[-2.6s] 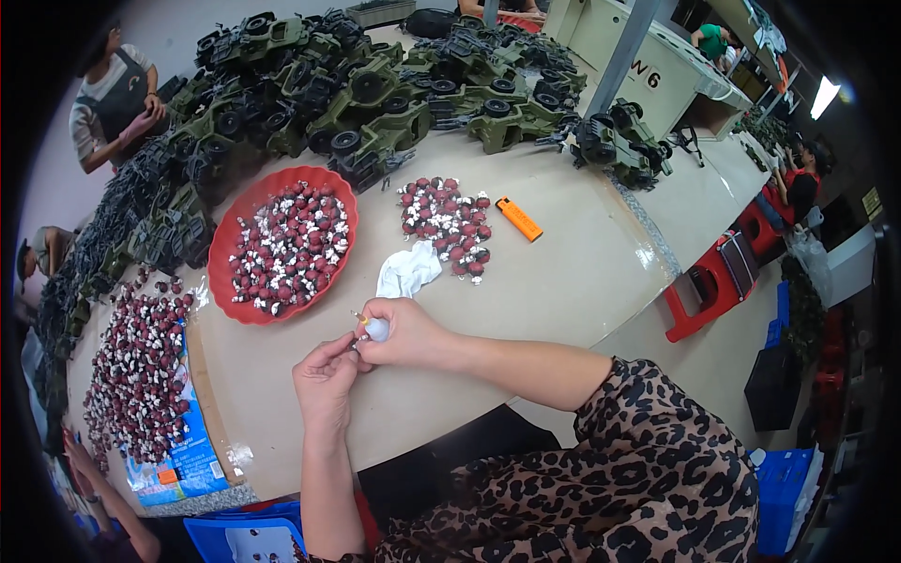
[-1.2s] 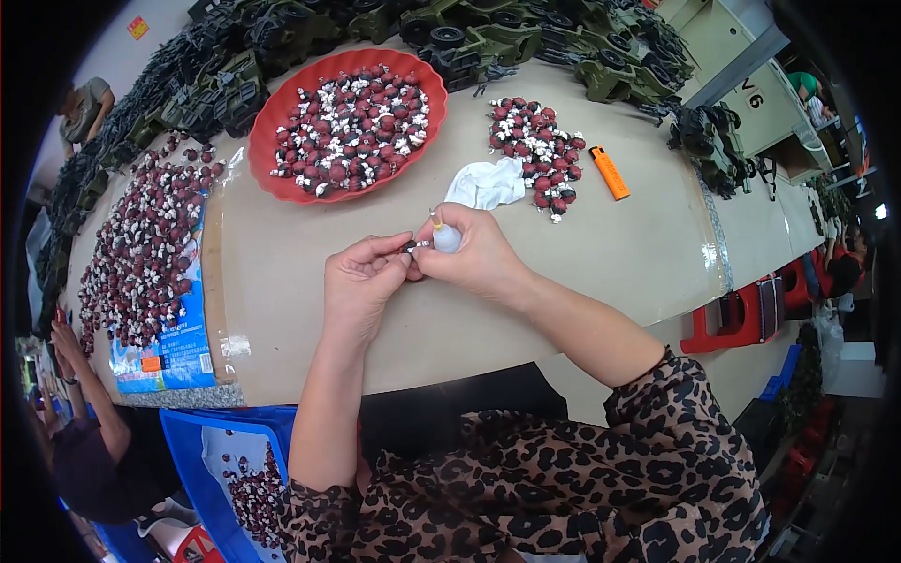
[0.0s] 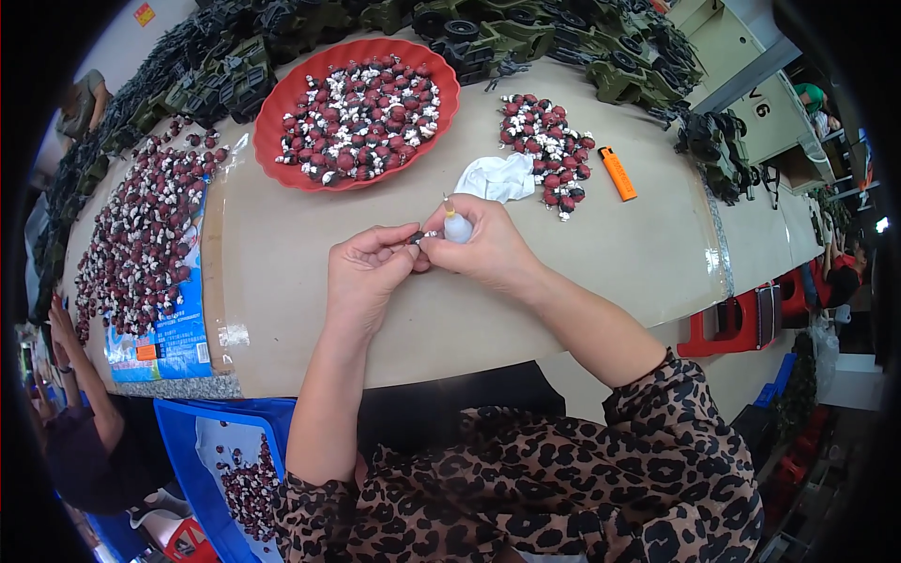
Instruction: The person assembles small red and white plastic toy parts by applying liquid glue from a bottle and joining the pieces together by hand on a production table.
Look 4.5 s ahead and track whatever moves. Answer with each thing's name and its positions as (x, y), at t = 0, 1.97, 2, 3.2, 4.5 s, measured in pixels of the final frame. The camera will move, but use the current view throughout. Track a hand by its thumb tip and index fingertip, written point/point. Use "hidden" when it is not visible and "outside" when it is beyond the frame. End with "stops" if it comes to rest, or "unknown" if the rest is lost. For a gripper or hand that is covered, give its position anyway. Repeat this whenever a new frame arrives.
small glue bottle with yellow nozzle: (456, 227) (466, 217) (466, 215) (481, 210) (468, 218)
left hand: (415, 248)/(420, 228) (415, 241)/(417, 224) (415, 240)/(415, 224) (216, 175)/(213, 170) (400, 255)/(407, 233)
right hand: (429, 245)/(434, 235) (430, 235)/(429, 229) (430, 233)/(429, 228) (444, 224)/(447, 223) (431, 230)/(426, 236)

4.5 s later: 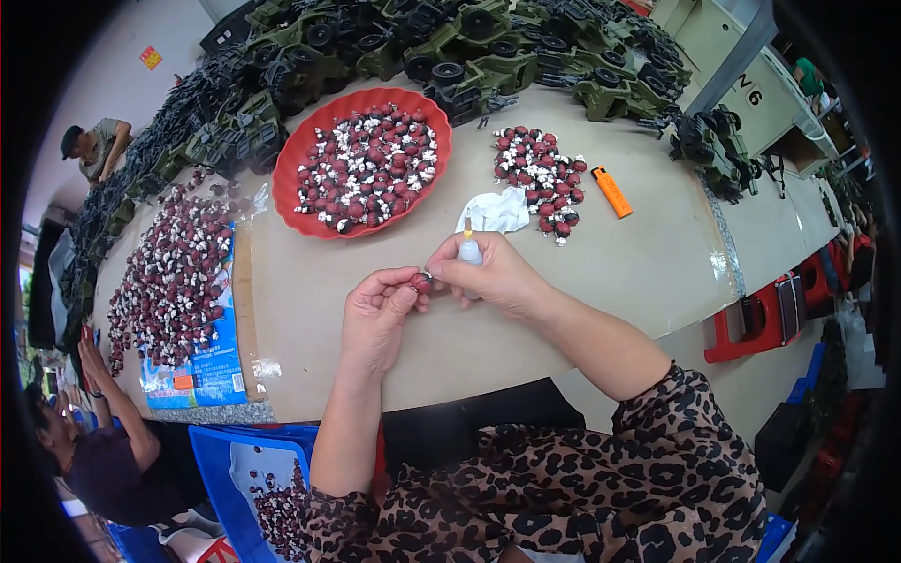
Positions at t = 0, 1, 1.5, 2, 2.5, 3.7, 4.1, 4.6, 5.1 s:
small glue bottle with yellow nozzle: (469, 253) (458, 277) (458, 277) (469, 260) (465, 265) (464, 253) (461, 251) (453, 252) (449, 252)
small red, black and white toy figure: (421, 281) (416, 290) (410, 283) (420, 273) (415, 283) (429, 286) (429, 286) (409, 275) (387, 265)
left hand: (410, 292)/(415, 271) (403, 280)/(425, 275) (393, 273)/(413, 267) (409, 281)/(414, 262) (410, 290)/(412, 274) (428, 302)/(421, 287) (428, 301)/(419, 287) (418, 293)/(407, 284) (398, 280)/(383, 275)
right hand: (436, 268)/(432, 273) (430, 298)/(433, 292) (426, 300)/(427, 286) (441, 268)/(438, 272) (434, 282)/(432, 282) (431, 270)/(432, 274) (428, 267)/(430, 272) (426, 271)/(429, 264) (446, 239)/(435, 242)

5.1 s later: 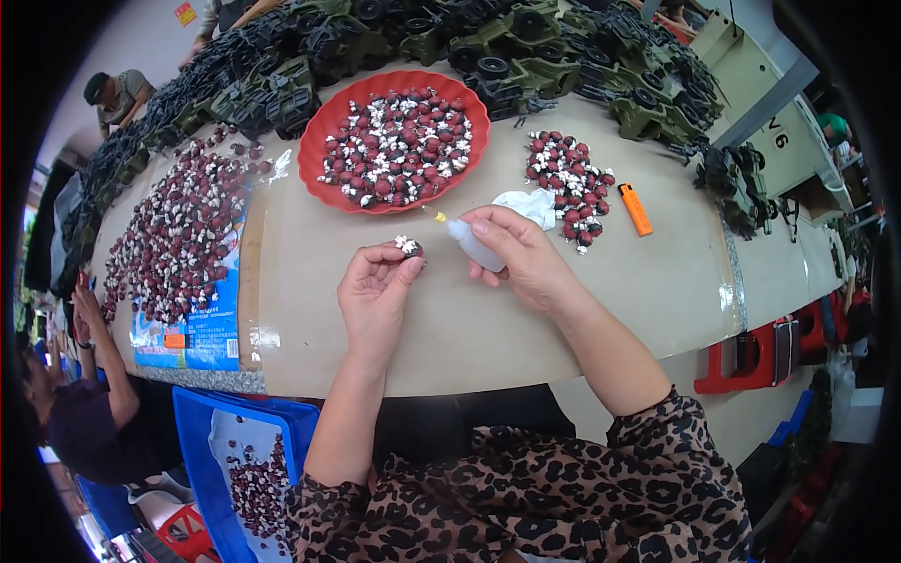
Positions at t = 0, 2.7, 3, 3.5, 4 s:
small glue bottle with yellow nozzle: (474, 243) hidden (483, 237) (493, 219) (477, 238)
small red, black and white toy figure: (408, 248) (413, 250) (411, 248) (414, 249) (434, 260)
left hand: (418, 264)/(402, 257) (421, 263)/(400, 247) (421, 261)/(398, 244) (422, 262)/(404, 240) (431, 274)/(429, 247)

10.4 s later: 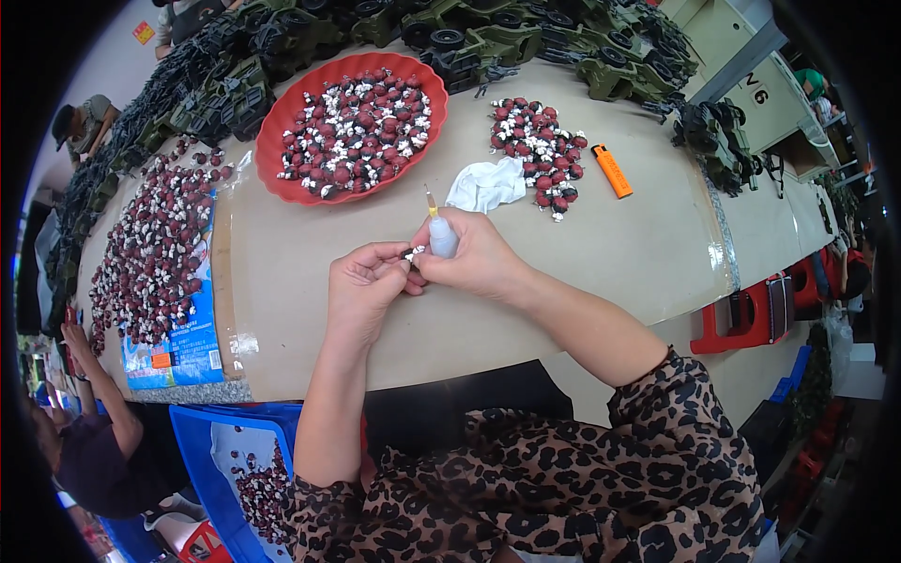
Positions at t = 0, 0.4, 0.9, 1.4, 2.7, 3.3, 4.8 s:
left hand: (407, 264)/(415, 249) (398, 258)/(413, 242) (390, 251)/(407, 229) (396, 255)/(407, 231) (399, 255)/(410, 234) (391, 251)/(413, 231) (413, 266)/(400, 248)

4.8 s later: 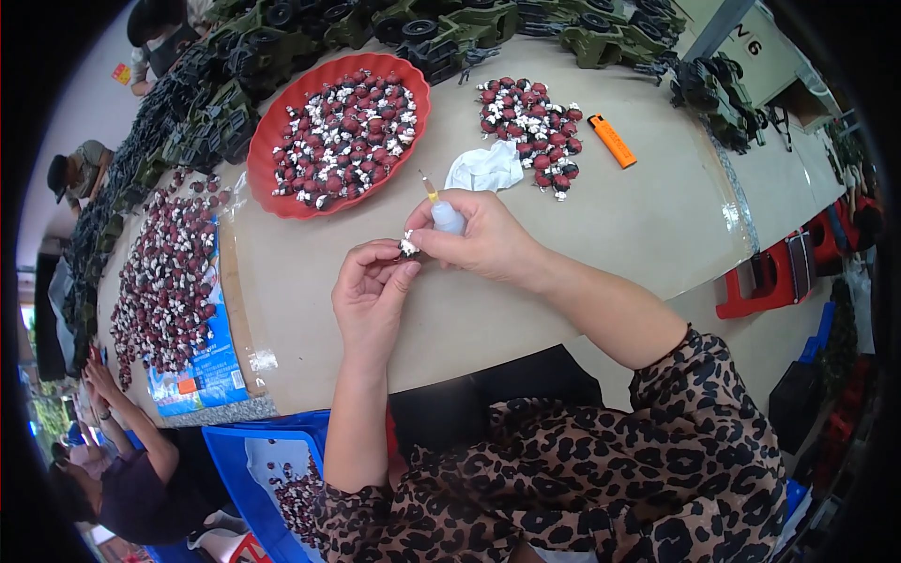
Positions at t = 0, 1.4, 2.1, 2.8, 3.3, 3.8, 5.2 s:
left hand: (415, 267)/(399, 251) (421, 274)/(410, 260) (416, 269)/(410, 258) (410, 261)/(389, 234) (401, 256)/(398, 233) (404, 257)/(400, 238) (221, 300)/(207, 299)
right hand: (418, 237)/(415, 232) (414, 239)/(418, 243) (413, 240)/(421, 239) (417, 244)/(422, 241) (417, 244)/(417, 237) (417, 251)/(416, 243) (429, 226)/(439, 223)

